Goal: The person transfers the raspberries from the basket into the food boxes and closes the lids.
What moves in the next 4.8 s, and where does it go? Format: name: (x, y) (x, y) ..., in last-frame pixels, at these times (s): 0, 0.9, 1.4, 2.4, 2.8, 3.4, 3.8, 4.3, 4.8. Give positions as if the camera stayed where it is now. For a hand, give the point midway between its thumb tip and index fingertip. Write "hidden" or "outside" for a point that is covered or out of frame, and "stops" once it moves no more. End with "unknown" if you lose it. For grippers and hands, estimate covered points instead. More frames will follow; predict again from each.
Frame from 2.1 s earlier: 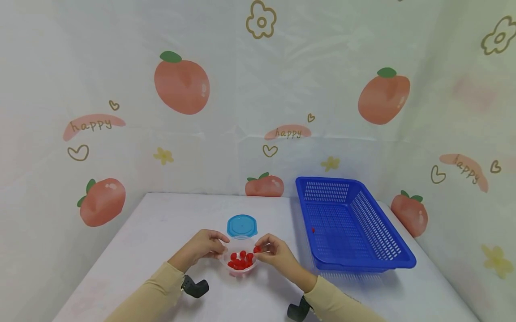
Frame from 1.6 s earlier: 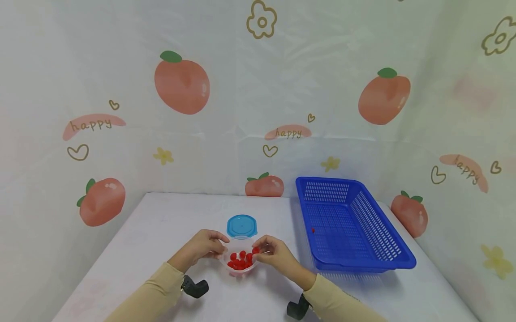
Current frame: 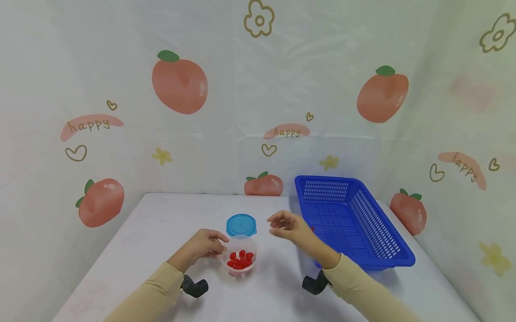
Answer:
red raspberry: (313, 230) (313, 230) (313, 230) (313, 229) (313, 216) (308, 187) (296, 193) (268, 225) (257, 245)
right hand: (267, 227) (310, 199) (309, 223) (313, 235) (312, 221) (305, 188) (292, 197) (263, 228) (252, 249)

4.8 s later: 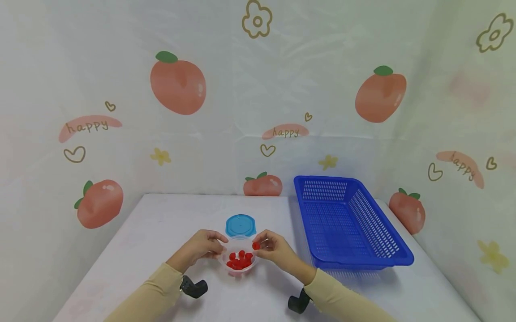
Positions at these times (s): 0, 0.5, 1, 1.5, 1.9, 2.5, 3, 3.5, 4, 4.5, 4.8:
red raspberry: (256, 245) (254, 249) (254, 250) (253, 251) (248, 255) hidden hidden hidden hidden hidden hidden
left hand: (223, 247) (224, 247) (224, 247) (223, 247) (223, 247) (223, 247) (224, 243) (219, 219) stops
right hand: (251, 250) (249, 253) (248, 254) (248, 255) (248, 255) (248, 253) (250, 237) (252, 210) (252, 211) (252, 217) (258, 217)

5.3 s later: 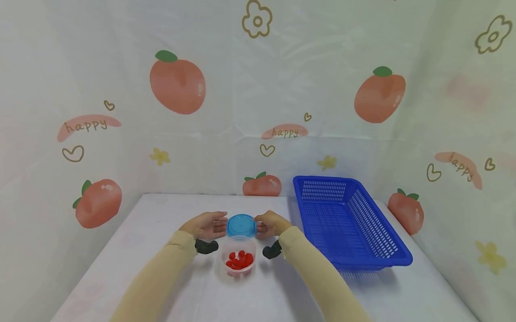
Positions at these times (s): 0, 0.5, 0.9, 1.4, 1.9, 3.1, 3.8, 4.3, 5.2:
round blue plastic lid: (241, 225) (239, 226) (238, 226) (238, 227) (237, 227) (239, 227) (240, 227) (238, 218) (242, 212)

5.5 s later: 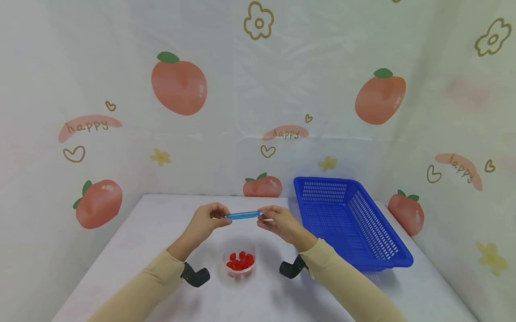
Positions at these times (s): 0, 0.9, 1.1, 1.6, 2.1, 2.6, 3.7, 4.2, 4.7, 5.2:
round blue plastic lid: (243, 215) (242, 225) (242, 226) (241, 230) (241, 239) (240, 251) stops
left hand: (227, 220) (225, 221) (226, 224) (224, 225) (225, 232) (225, 243) stops
right hand: (258, 213) (257, 220) (257, 221) (256, 226) (256, 236) (254, 249) stops

